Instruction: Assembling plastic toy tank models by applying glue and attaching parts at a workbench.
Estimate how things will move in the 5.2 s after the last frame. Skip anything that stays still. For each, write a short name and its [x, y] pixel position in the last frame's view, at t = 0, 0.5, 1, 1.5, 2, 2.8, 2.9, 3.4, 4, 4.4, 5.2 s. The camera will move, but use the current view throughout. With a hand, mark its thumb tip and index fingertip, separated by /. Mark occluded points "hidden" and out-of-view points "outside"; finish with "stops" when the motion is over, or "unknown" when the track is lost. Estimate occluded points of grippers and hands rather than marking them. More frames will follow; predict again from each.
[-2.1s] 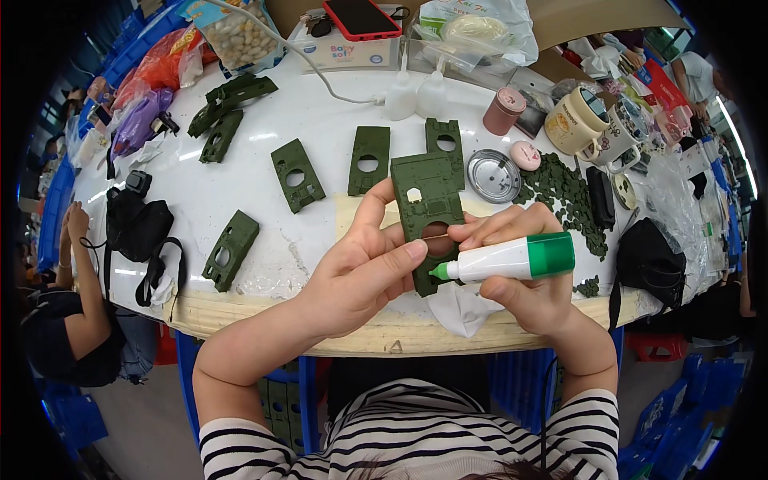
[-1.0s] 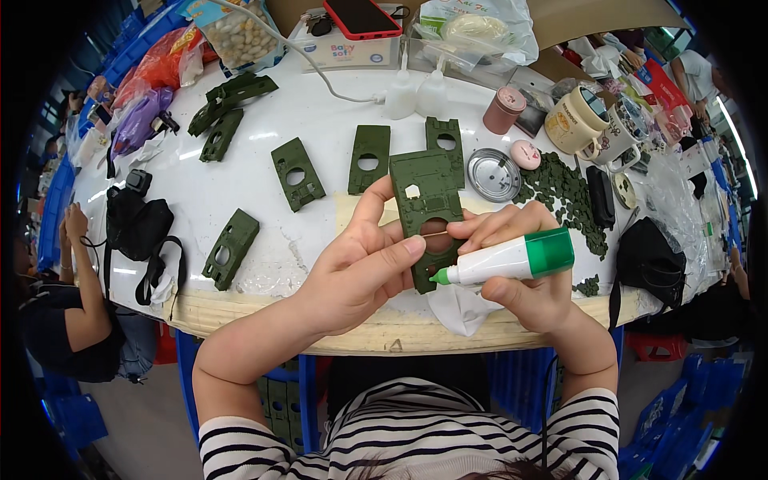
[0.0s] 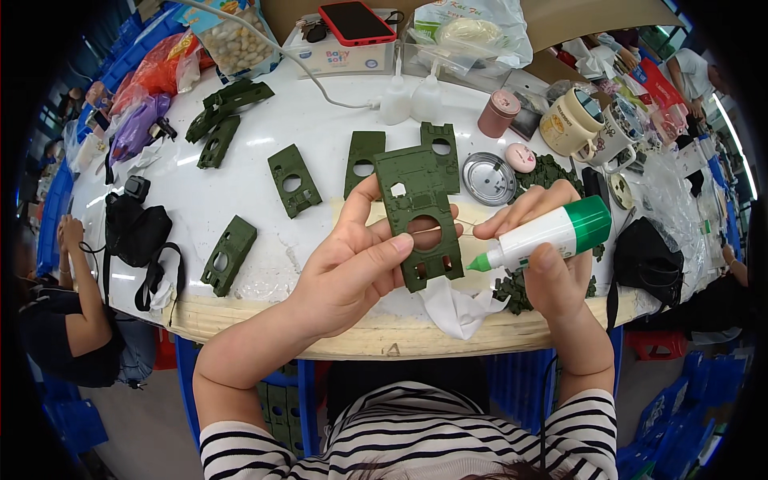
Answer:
green plastic tank hull: [419, 215] [435, 220] hidden hidden hidden [430, 221] [430, 222] [430, 222] [406, 230] [190, 204] [188, 251]
white and green glue bottle: [544, 235] [536, 238] [535, 239] [534, 238] [535, 239] [535, 244] [535, 244] [534, 245] [556, 214] [572, 208] [557, 217]
right hand: [534, 255]/[523, 224] [510, 258]/[517, 225] [503, 260]/[509, 230] [503, 260]/[509, 231] [503, 261]/[511, 229] [504, 270]/[512, 232] [505, 270]/[512, 232] [502, 273]/[513, 234] [565, 216]/[536, 203] [585, 205]/[557, 195] [562, 222]/[540, 203]

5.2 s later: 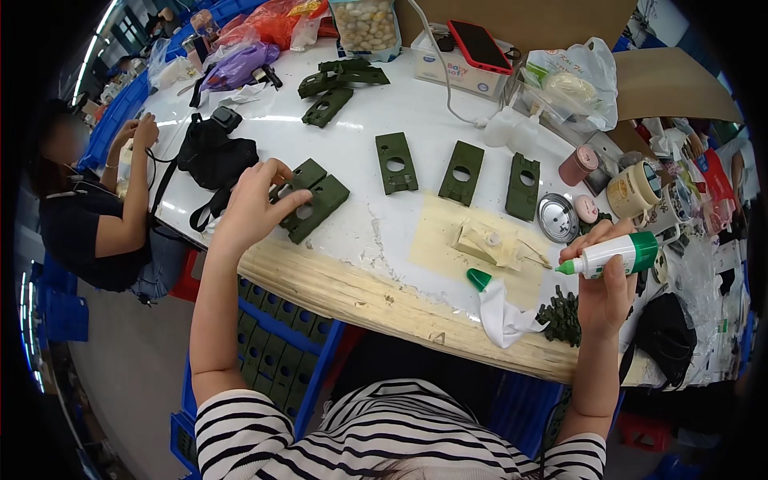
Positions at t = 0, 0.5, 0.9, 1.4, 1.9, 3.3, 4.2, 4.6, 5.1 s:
green plastic tank hull: [298, 182] [304, 182] [325, 190] stops
green plastic tank hull: [316, 208] [322, 204] [351, 206] [371, 214] [427, 230] [468, 256] [446, 279] [486, 262] [508, 235]
white and green glue bottle: [611, 256] [607, 259] [607, 259] [602, 260] [599, 261] [588, 287] [582, 315] [588, 294] [684, 293]
left hand: [304, 198]/[286, 179] [320, 236]/[295, 207] [361, 243]/[331, 213] [359, 249]/[351, 221] [434, 272]/[373, 225] [459, 299]/[408, 235] [426, 311]/[402, 226] [462, 304]/[473, 228] [504, 282]/[525, 211]
right hand: [615, 259]/[600, 243] [608, 264]/[595, 243] [607, 265]/[594, 244] [602, 265]/[590, 246] [596, 267]/[588, 248] [585, 310]/[574, 274] [579, 349]/[565, 302] [583, 318]/[570, 280] [696, 332]/[682, 291]

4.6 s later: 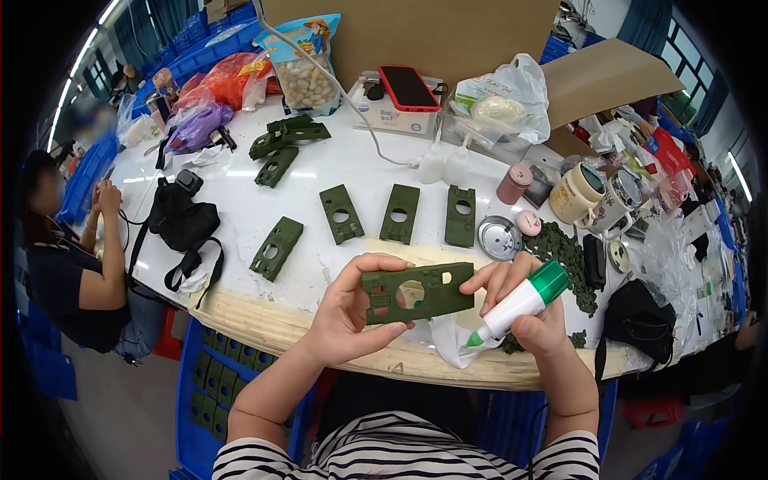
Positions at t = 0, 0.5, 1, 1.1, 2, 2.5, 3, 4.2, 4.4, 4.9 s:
green plastic tank hull: [419, 293] [436, 265] [432, 296] [432, 297] [429, 289] stops
white and green glue bottle: [520, 304] [625, 278] [521, 287] [520, 281] [552, 281] [522, 281] [518, 281] [524, 281] [519, 283] [517, 285]
left hand: [404, 333]/[403, 264] [438, 307]/[450, 240] [437, 331]/[448, 275] [437, 332]/[448, 277] [435, 324]/[444, 268] stops
right hand: [516, 326]/[502, 294] [645, 312]/[625, 276] [494, 313]/[516, 271] [495, 302]/[513, 268] [517, 304]/[544, 264] [498, 297]/[515, 265] [495, 299]/[513, 267] [503, 297]/[515, 266] [497, 301]/[514, 269] [492, 304]/[512, 269]

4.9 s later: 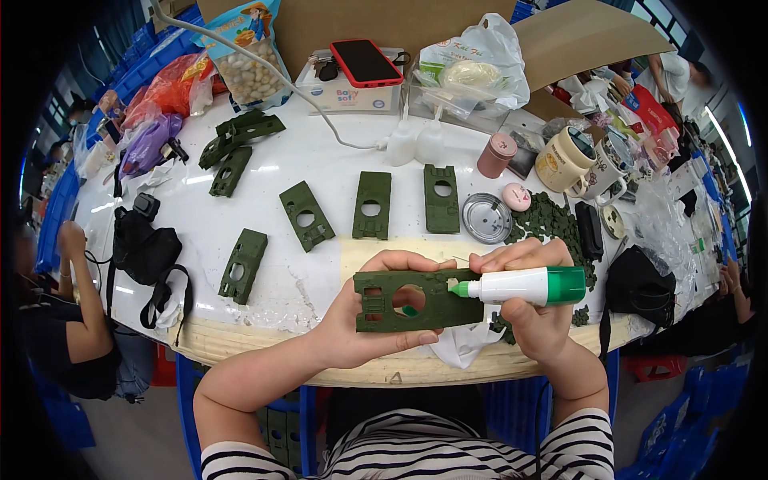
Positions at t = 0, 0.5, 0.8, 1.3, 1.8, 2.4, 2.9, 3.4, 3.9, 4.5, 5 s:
green plastic tank hull: [419, 299] [419, 299] [417, 300] [440, 348] [440, 352] [440, 353] [440, 353] [438, 351] [438, 353] [438, 353] [434, 346]
white and green glue bottle: [521, 287] [521, 288] [535, 277] [503, 301] [492, 306] [491, 308] [490, 307] [494, 309] [491, 315] [495, 312] [520, 284]
left hand: [432, 337]/[434, 271] [430, 339]/[434, 271] [430, 343]/[434, 268] [433, 376]/[467, 304] [431, 377]/[466, 305] [429, 378]/[466, 307] [430, 377]/[465, 306] [429, 375]/[465, 308] [427, 377]/[464, 309] [428, 377]/[464, 307] [424, 376]/[460, 284]
right hand: [494, 312]/[513, 268] [495, 312]/[513, 269] [525, 300]/[527, 259] [482, 334]/[493, 282] [469, 336]/[481, 289] [468, 338]/[481, 291] [468, 338]/[481, 291] [471, 346]/[484, 297] [467, 353]/[478, 301] [475, 348]/[486, 297] [499, 306]/[508, 268]

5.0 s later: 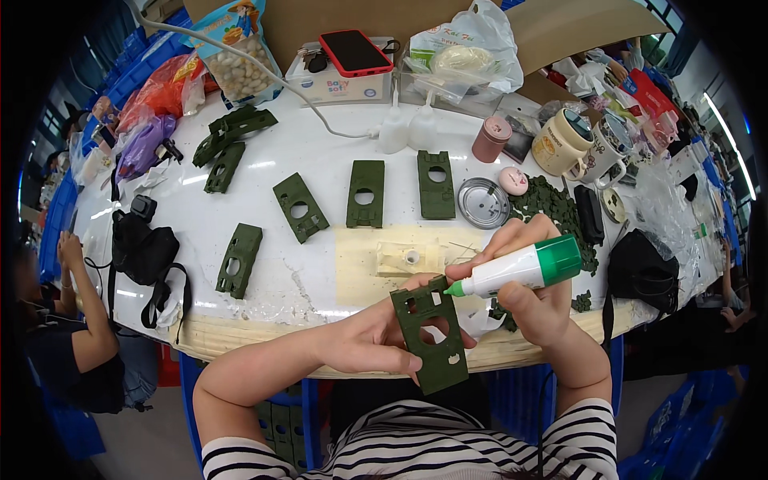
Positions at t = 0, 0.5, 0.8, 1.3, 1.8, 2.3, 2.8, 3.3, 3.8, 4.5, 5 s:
green plastic tank hull: [431, 335] [430, 335] [430, 336] [430, 334] [430, 335] [428, 335] [429, 334] [428, 333] [430, 332] [336, 311] [287, 289]
white and green glue bottle: [516, 269] [512, 270] [510, 271] [510, 270] [510, 271] [516, 269] [512, 277] [511, 278] [535, 250] [553, 224] [545, 228]
left hand: [421, 366]/[456, 270] [424, 366]/[454, 270] [422, 367]/[452, 267] [421, 366]/[454, 270] [421, 365]/[453, 269] [419, 365]/[453, 271] [419, 364]/[457, 281] [418, 364]/[457, 282] [419, 365]/[457, 284] [319, 328]/[328, 275] [273, 301]/[257, 271]
right hand: [495, 292]/[503, 252] [487, 294]/[499, 256] [487, 295]/[497, 256] [485, 295]/[495, 257] [483, 296]/[494, 259] [487, 296]/[501, 253] [483, 302]/[493, 262] [482, 303]/[491, 266] [529, 263]/[521, 237] [559, 220]/[545, 209] [548, 226]/[534, 213]

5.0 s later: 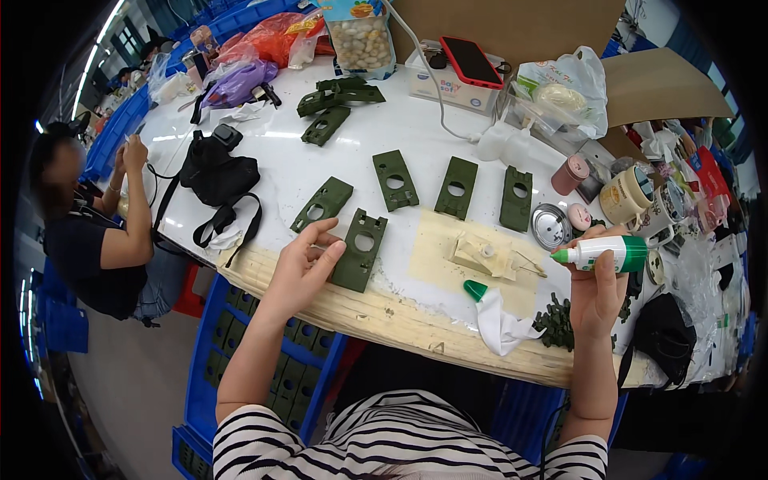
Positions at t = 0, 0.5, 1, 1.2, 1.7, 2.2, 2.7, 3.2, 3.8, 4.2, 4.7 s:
green plastic tank hull: [322, 205] [322, 205] [322, 207] [322, 206] [324, 208] [328, 187] [359, 179] stops
green plastic tank hull: [359, 250] [349, 241] [345, 235] [345, 235] [345, 231] [349, 198] [387, 184] stops
white and green glue bottle: [602, 254] [599, 257] [597, 258] [598, 259] [596, 261] [596, 260] [599, 260] [591, 246] [585, 241] [604, 289] [578, 316]
green plastic tank hull: [340, 86] [340, 86] [340, 86] [340, 86] [340, 86] [340, 86] [340, 86] [344, 84] [348, 179] [370, 263] [373, 275]
left hand: [345, 254]/[334, 225] [354, 270]/[327, 222] [342, 273]/[315, 226] [343, 268]/[319, 238] [343, 259]/[307, 212] [355, 226]/[306, 164] [352, 164]/[326, 135] [356, 108]/[362, 83] [340, 195]/[350, 164] [415, 304]/[422, 280] [499, 330]/[505, 318]
right hand: [606, 253]/[596, 241] [601, 256]/[595, 241] [599, 258]/[591, 246] [599, 260]/[591, 244] [598, 263]/[592, 245] [596, 262]/[591, 245] [595, 264]/[592, 245] [592, 244]/[584, 227] [589, 236]/[573, 215] [608, 292]/[600, 269] [574, 316]/[569, 305]

